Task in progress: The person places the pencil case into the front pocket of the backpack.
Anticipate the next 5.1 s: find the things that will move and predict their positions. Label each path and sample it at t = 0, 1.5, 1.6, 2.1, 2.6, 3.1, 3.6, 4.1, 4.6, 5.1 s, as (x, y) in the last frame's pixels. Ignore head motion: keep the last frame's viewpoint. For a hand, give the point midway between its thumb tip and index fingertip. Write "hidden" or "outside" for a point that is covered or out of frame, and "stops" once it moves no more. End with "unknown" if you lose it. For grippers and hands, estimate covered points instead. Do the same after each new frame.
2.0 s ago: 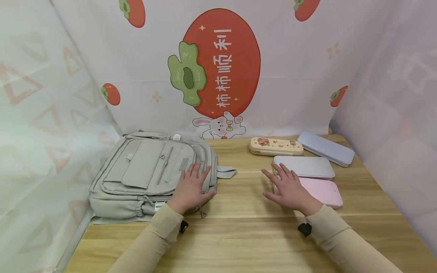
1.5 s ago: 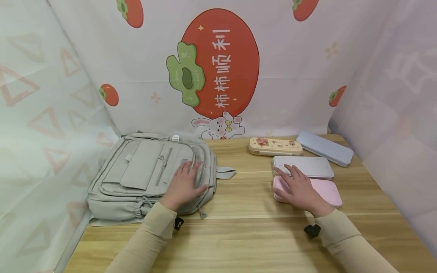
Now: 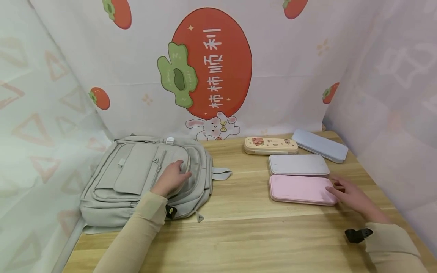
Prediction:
pink pencil case: (303, 190) (304, 189) (305, 189) (306, 188) (308, 190) (306, 189) (305, 190) (303, 190) (297, 184) (283, 176)
left hand: (186, 168) (181, 171) (180, 170) (176, 168) (183, 172) (170, 162) (163, 160) (162, 161) (159, 161) (157, 160)

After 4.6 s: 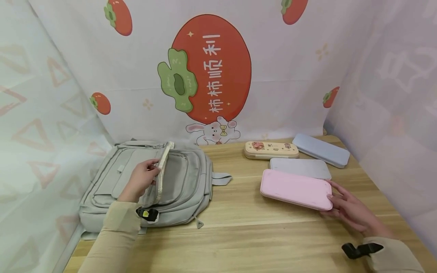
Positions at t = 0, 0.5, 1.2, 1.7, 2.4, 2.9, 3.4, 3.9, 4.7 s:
pink pencil case: (296, 190) (283, 181) (271, 179) (259, 177) (244, 175) (231, 173) (217, 174) (201, 177) (186, 182)
left hand: (158, 165) (156, 165) (151, 164) (149, 162) (147, 162) (145, 161) stops
right hand: (329, 188) (315, 179) (301, 174) (288, 172) (273, 170) (259, 167) (244, 167) (228, 169) (211, 172)

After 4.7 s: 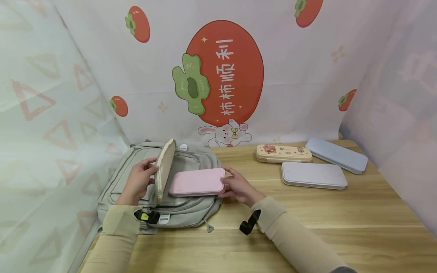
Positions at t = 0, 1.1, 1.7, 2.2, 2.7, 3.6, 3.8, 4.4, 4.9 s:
pink pencil case: (197, 183) (180, 183) (172, 185) stops
right hand: (222, 174) (201, 177) (193, 179) (190, 181) (189, 180) (197, 184) (204, 182) (230, 175) (249, 170)

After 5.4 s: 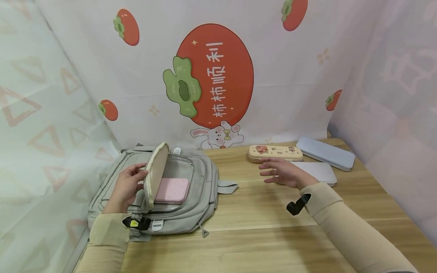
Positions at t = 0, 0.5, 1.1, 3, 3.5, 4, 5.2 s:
right hand: (263, 163) (285, 160) (305, 160) unknown

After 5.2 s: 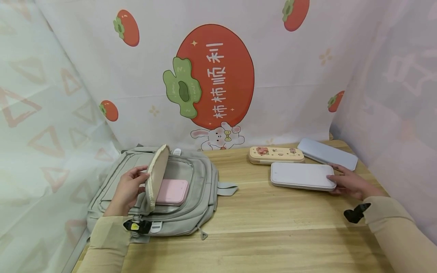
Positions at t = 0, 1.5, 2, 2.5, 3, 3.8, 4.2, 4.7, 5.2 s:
pale gray-white pencil case: (303, 176) (294, 168) (290, 167) (283, 164) (275, 162) (263, 161) (256, 160) (251, 161) (248, 163)
left hand: (147, 170) (147, 170) (148, 170) (148, 170) (148, 170) (149, 170) (150, 170) (159, 172) (163, 172)
right hand: (332, 171) (321, 164) (316, 163) (311, 160) (303, 159) (288, 155) (283, 155) (278, 157) (275, 157)

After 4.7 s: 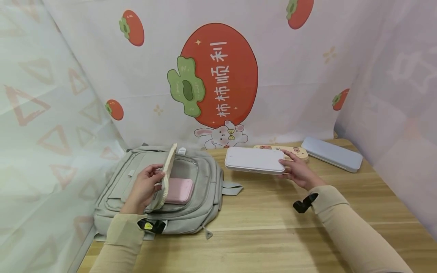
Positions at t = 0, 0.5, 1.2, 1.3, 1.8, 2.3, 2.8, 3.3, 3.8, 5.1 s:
pale gray-white pencil case: (255, 160) (252, 161) (236, 161) (234, 162) (225, 164) (218, 164) (213, 166) (209, 168) (202, 173) (185, 172)
right hand: (281, 155) (279, 156) (263, 155) (261, 155) (252, 156) (244, 157) (238, 159) (234, 161) (226, 167) (205, 170)

